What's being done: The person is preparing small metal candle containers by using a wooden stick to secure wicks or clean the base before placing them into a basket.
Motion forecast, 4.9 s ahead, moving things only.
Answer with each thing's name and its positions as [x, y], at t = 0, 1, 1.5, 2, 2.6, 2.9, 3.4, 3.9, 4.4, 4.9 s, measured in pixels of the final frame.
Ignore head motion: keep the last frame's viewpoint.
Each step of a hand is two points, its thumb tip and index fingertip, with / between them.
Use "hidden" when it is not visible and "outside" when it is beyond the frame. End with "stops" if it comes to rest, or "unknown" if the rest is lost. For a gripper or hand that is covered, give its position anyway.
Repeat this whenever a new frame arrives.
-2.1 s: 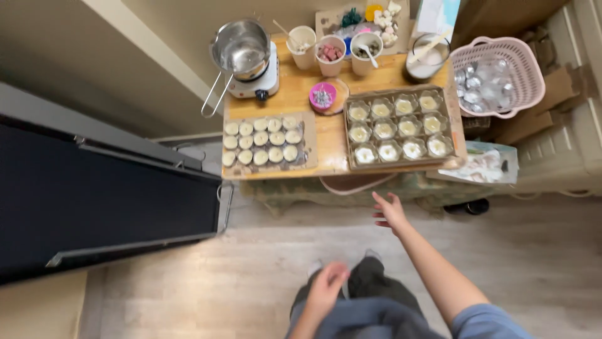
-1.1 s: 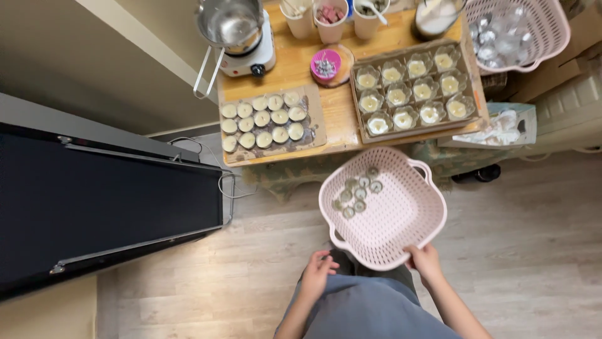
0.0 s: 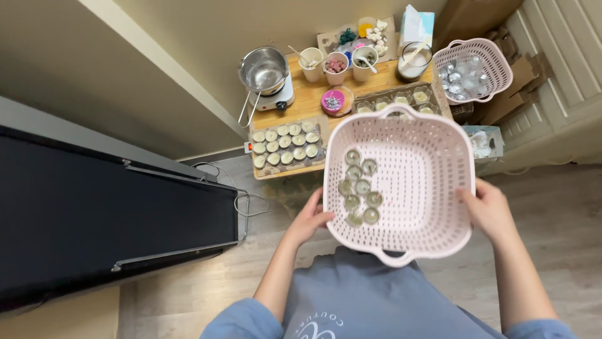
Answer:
large pink perforated basket: [399, 184] [416, 100] [412, 89] stops
flat wooden craft stick: hidden hidden hidden [320, 70] [320, 68] [318, 69] [324, 65] [324, 65] [326, 61] [408, 31]
small used tealight cup: [369, 167] [382, 104] [381, 97] stops
small used tealight cup: [353, 157] [367, 100] [365, 93] stops
left hand: [333, 214]/[327, 188] [365, 148]/[352, 126] [350, 146]/[339, 132] [301, 154]/[298, 143] [287, 153]/[288, 145] [304, 137]/[304, 128] [269, 106]/[254, 96] [269, 134]/[262, 127] [270, 127]/[255, 118] [348, 124]/[331, 94]
right hand: [460, 191]/[457, 187] [467, 100]/[463, 103] [441, 64]/[444, 53] [329, 59]/[333, 60] [325, 73]/[323, 62] [328, 71]/[325, 69] [340, 63]/[342, 60] [339, 63]/[345, 61] [340, 58]/[345, 58] [418, 50]/[412, 58]

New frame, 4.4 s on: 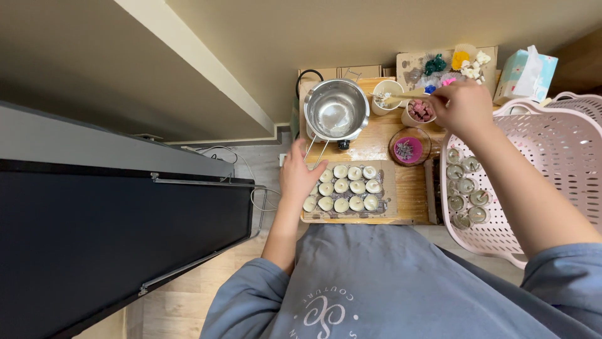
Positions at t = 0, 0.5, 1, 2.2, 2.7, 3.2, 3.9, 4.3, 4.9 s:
large pink perforated basket: [527, 183] [527, 183] [527, 183] [527, 183] [527, 183] [527, 183] [527, 183] [527, 183] [548, 189]
flat wooden craft stick: [410, 96] [546, 105] [562, 149] [578, 139] [601, 139] outside hidden hidden outside
small magenta cup of wick tabs: [407, 150] [414, 150] [413, 147] [375, 136] [381, 127] stops
round wooden coaster: [416, 148] [416, 148] [416, 148] [416, 148] [416, 148] [411, 142] [404, 154] [401, 165] [399, 171]
left hand: [325, 165]/[307, 147] [414, 176]/[402, 134] [407, 159]/[404, 138] [368, 148]/[363, 143] [396, 156]/[381, 146] [410, 161]/[383, 131] [405, 174]/[381, 139] [408, 186]/[377, 153] [405, 191]/[379, 158]
right hand: [430, 99]/[437, 99] [548, 135]/[536, 142] [563, 175]/[551, 179] [582, 166]/[571, 177] outside/[594, 178] outside outside outside [593, 202]/outside

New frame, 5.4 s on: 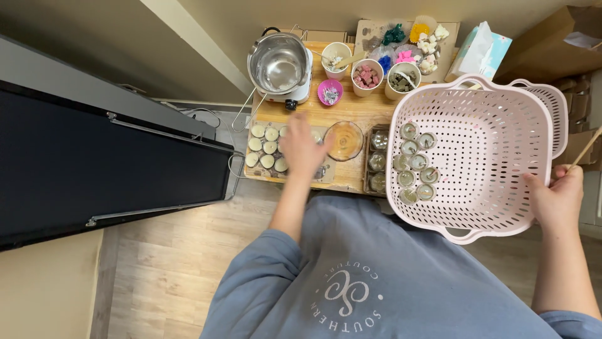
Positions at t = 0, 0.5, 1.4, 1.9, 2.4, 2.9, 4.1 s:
flat wooden craft stick: [587, 148] [580, 158] [572, 162] [563, 155] [554, 148] [536, 158] [436, 163]
steel melting pot with wire handle: [279, 64] [275, 65] [332, 128] [334, 133] stops
small used tealight cup: [425, 141] [425, 141] [425, 141] [425, 141] [425, 141] hidden [396, 159]
left hand: [333, 136]/[304, 111] [269, 122]/[246, 108] [317, 178]/[308, 178] [321, 180]/[314, 178] [329, 175]/[305, 149] [425, 150]/[427, 126] [419, 171]/[415, 146]
right hand: [529, 177]/[553, 182] [528, 175]/[554, 180] [522, 170]/[552, 175] [582, 169]/[560, 173] [574, 177]/[554, 199] [556, 183]/[541, 191] [470, 174]/[459, 171]

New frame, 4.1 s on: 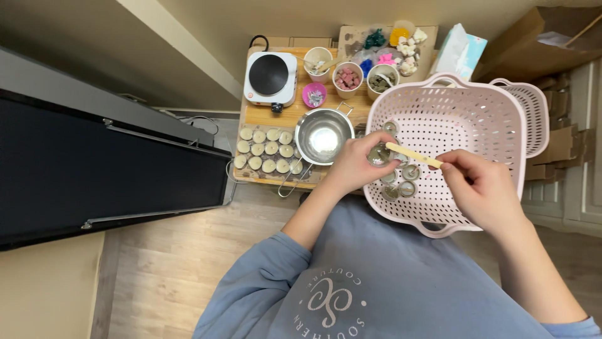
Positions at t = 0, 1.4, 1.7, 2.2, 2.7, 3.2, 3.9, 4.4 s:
flat wooden craft stick: [414, 155] [327, 148] [327, 147] [328, 143] [328, 138] [326, 133] [329, 127] [320, 124]
small used tealight cup: [378, 154] [320, 146] [318, 145] [319, 141] [324, 142] [322, 134] [317, 128] [310, 124]
left hand: [397, 163]/[392, 139] [330, 150]/[326, 140] [331, 149]/[326, 140] [333, 144]/[326, 137] [332, 147]/[329, 136] [314, 141]/[317, 128] [316, 136]/[321, 122] [323, 141]/[324, 122]
right hand: [446, 164]/[437, 163] [338, 149]/[341, 155] [336, 150]/[340, 157] [337, 147]/[337, 153] [335, 139]/[337, 143] [333, 138]/[343, 138] [340, 133]/[344, 131] [329, 130]/[334, 129]

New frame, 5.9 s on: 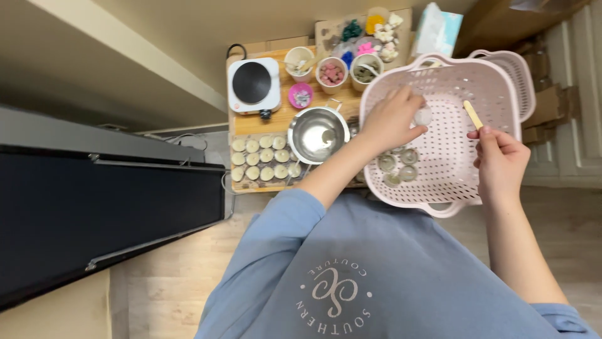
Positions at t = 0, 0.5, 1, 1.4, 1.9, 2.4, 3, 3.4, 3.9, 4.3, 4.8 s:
flat wooden craft stick: [474, 117] [492, 128] [488, 126] [453, 124] [358, 140] [332, 149] [330, 153] [328, 153] [335, 149] [335, 145] [332, 157]
small used tealight cup: [420, 117] [444, 122] stops
small used tealight cup: [381, 119] [381, 119] [393, 113] [403, 108] [340, 133] [325, 149] [323, 148] [322, 147] [327, 145] [327, 146] [327, 153]
left hand: [424, 128]/[421, 104] [428, 127]/[438, 88] [377, 107]/[380, 102] [401, 123]/[409, 98] [349, 146]/[345, 119] [332, 152]/[331, 141] [334, 154]/[330, 144] [333, 152]/[328, 142] [337, 150]/[331, 131] [343, 155]/[333, 140] [337, 157]/[333, 149]
right hand: [485, 128]/[471, 136] [504, 141]/[488, 149] [501, 139]/[486, 148] [468, 135]/[455, 142] [373, 145]/[376, 148] [342, 149]/[350, 153] [340, 153]/[343, 154] [339, 153]/[342, 157] [347, 149]/[351, 152] [344, 150]/[356, 150] [342, 161]/[344, 161]

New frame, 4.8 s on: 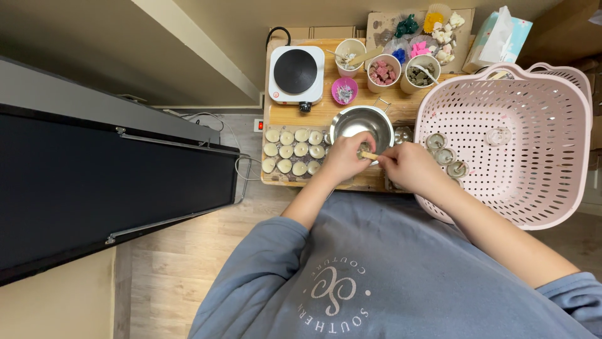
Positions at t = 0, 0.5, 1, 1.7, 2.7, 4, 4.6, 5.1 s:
flat wooden craft stick: [370, 155] [367, 156] [367, 158] [367, 155] [377, 141] [365, 142] [365, 136] [364, 148]
left hand: [375, 156]/[372, 147] [371, 156]/[370, 145] [374, 158]/[370, 145] [375, 158]/[370, 145] [351, 134]/[355, 128] [375, 149]/[375, 139] [355, 150]/[370, 135] [355, 148]/[364, 142]
right hand: [380, 161]/[381, 161] [375, 161]/[374, 167] [374, 164]/[376, 166] [373, 158]/[376, 164] [394, 153]/[389, 149] [376, 147]/[374, 144] [384, 143]/[373, 139] [372, 149]/[376, 151]

